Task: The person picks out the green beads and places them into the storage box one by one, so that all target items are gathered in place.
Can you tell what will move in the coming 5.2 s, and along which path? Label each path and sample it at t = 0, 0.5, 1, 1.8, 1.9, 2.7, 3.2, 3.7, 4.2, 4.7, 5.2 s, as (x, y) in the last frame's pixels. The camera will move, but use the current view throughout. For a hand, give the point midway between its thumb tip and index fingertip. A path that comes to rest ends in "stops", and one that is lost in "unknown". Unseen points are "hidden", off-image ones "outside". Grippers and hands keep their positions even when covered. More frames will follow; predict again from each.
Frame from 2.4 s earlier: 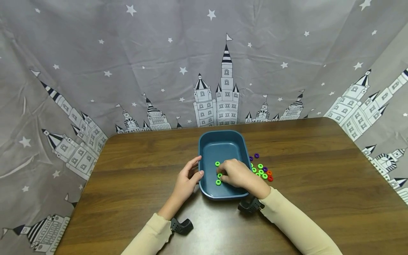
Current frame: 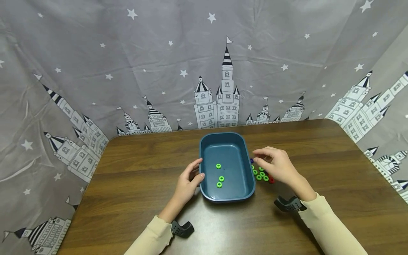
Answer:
green ring bead: (261, 169) (261, 169) (261, 169) (261, 168) (261, 167) (261, 167) (261, 166) (261, 165) (261, 158) (248, 153) (238, 152)
right hand: (246, 156) (253, 158) (253, 162) (254, 165) (254, 166) (254, 167) (253, 167) (253, 165) (253, 159) (240, 153) (230, 153)

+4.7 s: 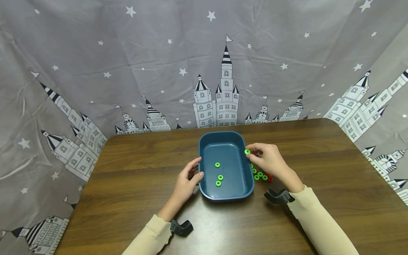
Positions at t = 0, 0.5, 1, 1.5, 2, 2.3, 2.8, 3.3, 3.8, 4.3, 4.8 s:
green ring bead: (247, 152) (237, 151) (227, 158) (223, 161) (223, 164) (223, 167) (225, 172) stops
right hand: (239, 152) (229, 152) (219, 158) (215, 161) (214, 165) (214, 168) (217, 172) (218, 172) (216, 170) (219, 156) (240, 151)

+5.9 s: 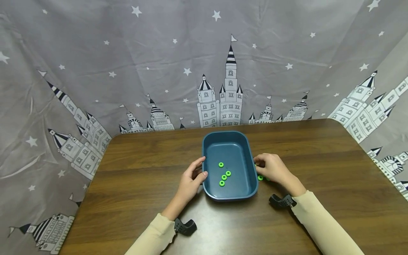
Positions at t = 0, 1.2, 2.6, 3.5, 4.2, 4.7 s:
green ring bead: hidden (256, 166) (249, 151) (231, 158) (227, 165) (229, 171)
right hand: (245, 164) (246, 166) (241, 152) (223, 158) (218, 166) (220, 172)

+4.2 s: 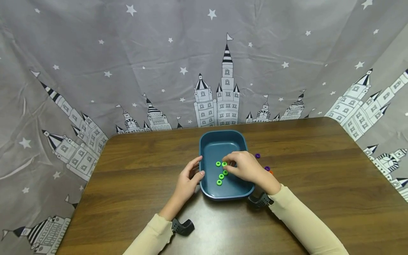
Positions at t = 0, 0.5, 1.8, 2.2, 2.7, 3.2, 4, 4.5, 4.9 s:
green ring bead: (224, 164) (226, 170) (227, 177) stops
green ring bead: (259, 170) (259, 170) (259, 170) (259, 170) (259, 170) (259, 170) (258, 169) (258, 168) (258, 160)
right hand: (215, 165) (217, 172) (219, 177) (217, 168) (237, 156) (246, 157) (250, 168) (250, 168) (251, 161)

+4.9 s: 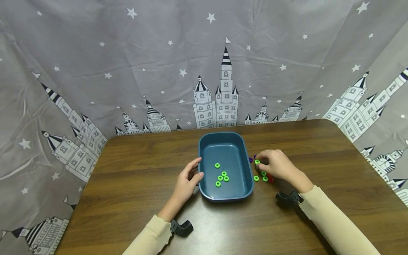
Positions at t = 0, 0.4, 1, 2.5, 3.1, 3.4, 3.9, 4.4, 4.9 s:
green ring bead: (257, 161) (252, 148) (221, 144) (218, 153) stops
right hand: (249, 162) (244, 149) (213, 143) (210, 154) (209, 153) (209, 153) (209, 151) (224, 145) (239, 149)

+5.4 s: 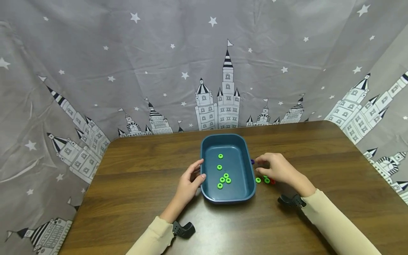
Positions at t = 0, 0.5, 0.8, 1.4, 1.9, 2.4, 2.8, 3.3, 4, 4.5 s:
green ring bead: (258, 180) (258, 180) (258, 179) (257, 179) (258, 179) (259, 176) (261, 170) (260, 163) (247, 152) (228, 149)
right hand: (248, 166) (250, 177) (250, 178) (250, 179) (250, 179) (251, 176) (252, 171) (252, 162) (238, 153) (219, 150)

